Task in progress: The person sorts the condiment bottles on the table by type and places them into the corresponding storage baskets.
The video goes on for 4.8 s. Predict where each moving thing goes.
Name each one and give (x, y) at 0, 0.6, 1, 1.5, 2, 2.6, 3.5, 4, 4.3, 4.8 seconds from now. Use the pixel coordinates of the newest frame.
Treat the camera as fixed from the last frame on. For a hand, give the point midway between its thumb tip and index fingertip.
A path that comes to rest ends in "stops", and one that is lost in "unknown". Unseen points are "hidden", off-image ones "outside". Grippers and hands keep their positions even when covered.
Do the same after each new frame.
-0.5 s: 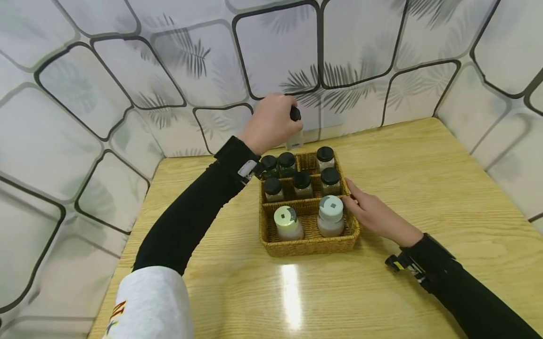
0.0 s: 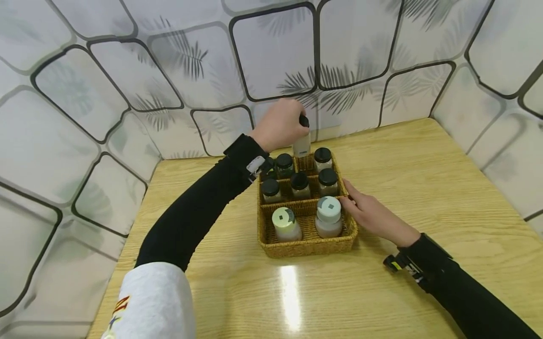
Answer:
black-lidded glass jar of white seasoning: (301, 137) (305, 149) (306, 158) (306, 163) stops
left hand: (302, 127) (307, 138) (307, 149) (309, 157) stops

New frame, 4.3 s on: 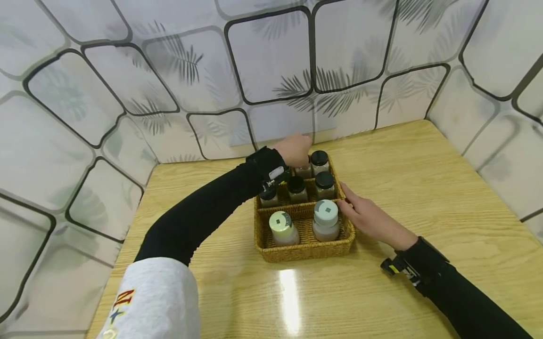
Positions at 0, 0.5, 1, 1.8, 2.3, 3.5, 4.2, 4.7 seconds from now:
left hand: (308, 163) (306, 163) (307, 163) (307, 162) (295, 143) (243, 154) (251, 182) (256, 189)

